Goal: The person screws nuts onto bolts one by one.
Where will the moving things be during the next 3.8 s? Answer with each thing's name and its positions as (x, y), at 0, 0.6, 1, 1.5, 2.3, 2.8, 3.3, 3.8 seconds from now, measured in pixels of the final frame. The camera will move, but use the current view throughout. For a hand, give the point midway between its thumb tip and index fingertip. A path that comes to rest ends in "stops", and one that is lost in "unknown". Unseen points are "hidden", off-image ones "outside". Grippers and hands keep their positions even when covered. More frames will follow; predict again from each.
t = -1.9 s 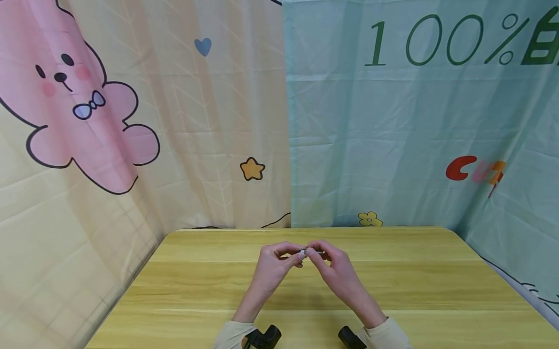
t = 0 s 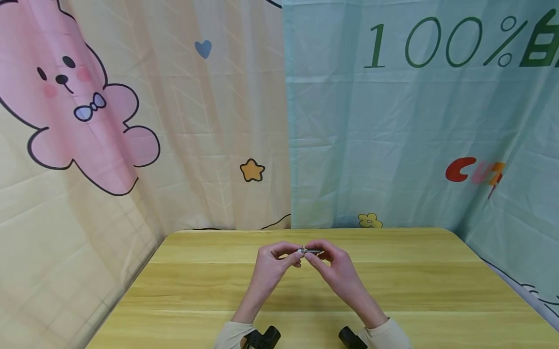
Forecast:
metal bolt: (309, 251) (304, 249) (302, 252) (301, 256) stops
metal hex nut: (304, 251) (297, 249) (296, 252) (294, 256) stops
left hand: (302, 253) (297, 251) (295, 254) (293, 256) (292, 263) stops

